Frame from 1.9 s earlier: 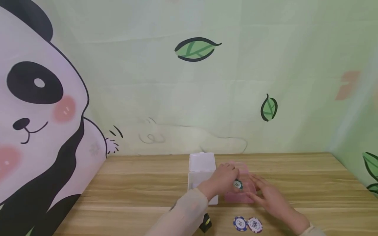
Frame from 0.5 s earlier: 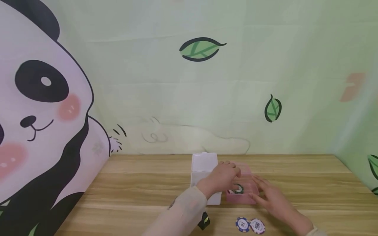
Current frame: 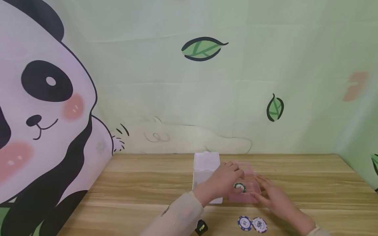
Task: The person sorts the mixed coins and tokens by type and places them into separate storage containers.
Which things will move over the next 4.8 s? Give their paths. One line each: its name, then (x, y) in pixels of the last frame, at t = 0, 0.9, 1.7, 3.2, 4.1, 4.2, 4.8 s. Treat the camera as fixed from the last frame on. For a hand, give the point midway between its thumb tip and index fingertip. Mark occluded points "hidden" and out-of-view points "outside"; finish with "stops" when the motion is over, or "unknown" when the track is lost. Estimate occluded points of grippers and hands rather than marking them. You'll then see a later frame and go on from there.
left hand: (236, 180) (241, 212) (250, 226) (250, 234) (252, 233) (252, 233) (247, 225)

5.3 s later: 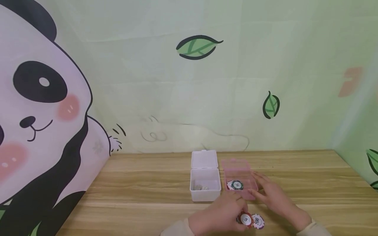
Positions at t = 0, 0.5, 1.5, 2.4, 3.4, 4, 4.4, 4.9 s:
red and white poker chip: (246, 220) (243, 210) (240, 184) (240, 179) (241, 183) stops
left hand: (240, 212) (237, 204) (233, 180) (233, 175) (232, 176) (230, 179) (229, 185) (230, 198)

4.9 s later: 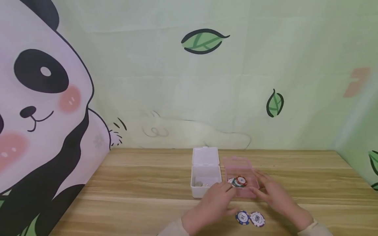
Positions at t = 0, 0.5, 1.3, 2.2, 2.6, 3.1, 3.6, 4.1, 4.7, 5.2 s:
blue and white poker chip: (243, 218) (243, 218) (242, 217) (242, 218) (242, 216) (242, 208) (239, 193) (238, 181) (239, 179) (240, 182)
left hand: (231, 195) (236, 205) (236, 211) (235, 212) (236, 209) (234, 200) (232, 186) (230, 176) (232, 174) (233, 172)

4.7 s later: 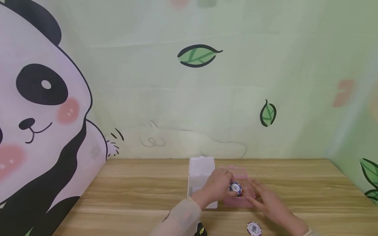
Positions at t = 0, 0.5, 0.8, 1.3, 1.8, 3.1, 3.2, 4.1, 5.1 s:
purple and white poker chip: (255, 229) (255, 229) (255, 229) (255, 229) (255, 229) (255, 229) (255, 229) (255, 229) (241, 212)
left hand: (228, 183) (229, 180) (231, 182) (235, 188) (240, 202) (248, 222) (248, 222) (248, 222) (234, 203)

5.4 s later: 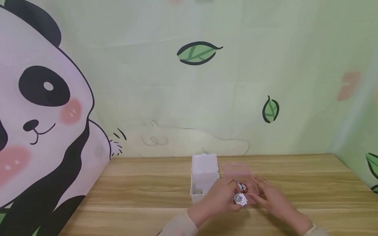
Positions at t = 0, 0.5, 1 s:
purple and white poker chip: (240, 199) (236, 188) (235, 183)
left hand: (233, 193) (230, 183) (229, 179)

